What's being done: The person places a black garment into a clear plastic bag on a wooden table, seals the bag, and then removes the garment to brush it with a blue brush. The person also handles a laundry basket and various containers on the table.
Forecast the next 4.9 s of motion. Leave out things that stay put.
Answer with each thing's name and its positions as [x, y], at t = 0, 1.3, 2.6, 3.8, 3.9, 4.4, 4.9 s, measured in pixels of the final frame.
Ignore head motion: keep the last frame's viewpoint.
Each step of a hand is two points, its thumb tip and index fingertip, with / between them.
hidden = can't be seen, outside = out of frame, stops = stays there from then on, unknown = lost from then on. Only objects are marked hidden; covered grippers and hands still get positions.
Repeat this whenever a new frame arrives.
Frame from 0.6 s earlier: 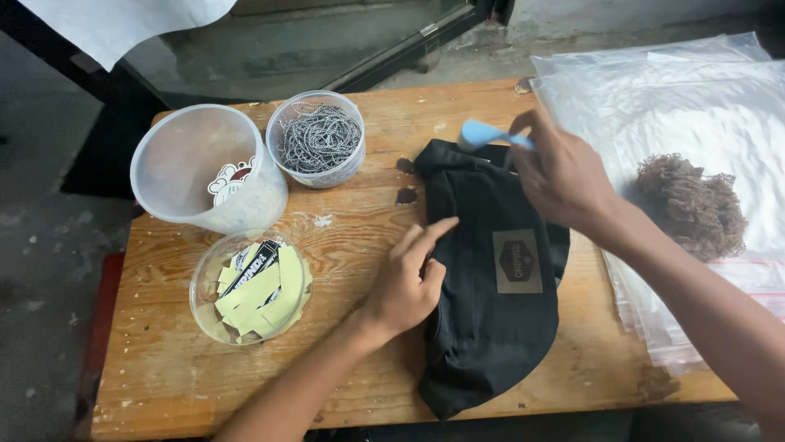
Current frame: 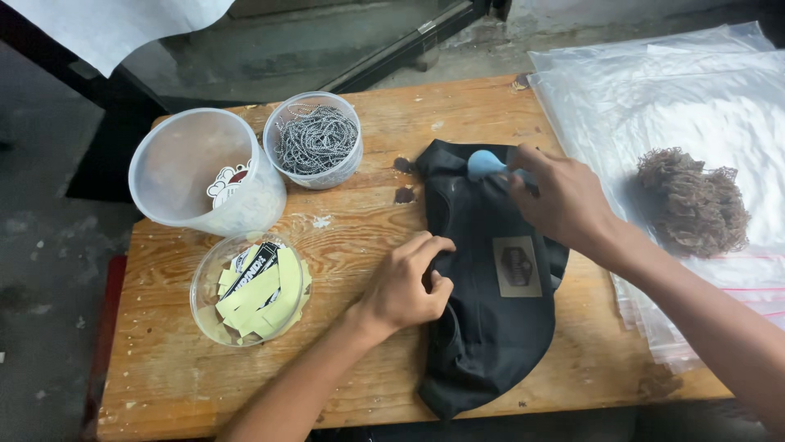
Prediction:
light blue brush: [494, 168] [475, 208] [486, 163] [474, 188] [466, 200] [479, 177] [511, 189]
left hand: [438, 282]/[458, 255] [440, 254]/[438, 234] stops
right hand: [516, 191]/[510, 180] [508, 205]/[492, 197] [501, 191]/[494, 176] [501, 213]/[496, 200] [498, 221]/[491, 207] [498, 200]/[495, 189] [533, 223]/[527, 208]

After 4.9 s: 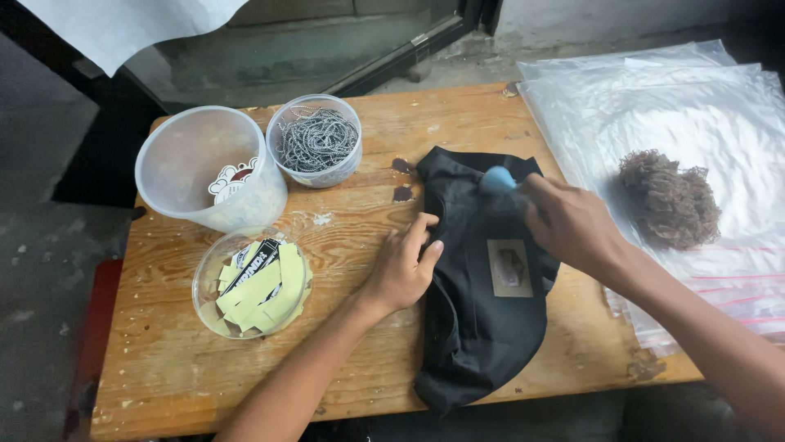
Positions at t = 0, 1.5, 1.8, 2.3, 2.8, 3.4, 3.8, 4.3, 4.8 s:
light blue brush: [504, 185] [515, 206] [539, 175] [548, 189] [487, 265] [467, 223] [465, 214] [480, 199] [493, 169]
left hand: [441, 252]/[439, 231] [446, 252]/[445, 234] [446, 251]/[445, 234] [445, 251]/[445, 233] [440, 250]/[441, 237] [430, 252]/[436, 240] [426, 250]/[432, 249] stops
right hand: [526, 217]/[519, 203] [547, 233]/[539, 220] [549, 220]/[544, 208] [565, 231]/[557, 217] [515, 271]/[503, 262] [496, 247]/[489, 237] [497, 244]/[490, 231] [502, 222]/[501, 213] [508, 203]/[503, 188]

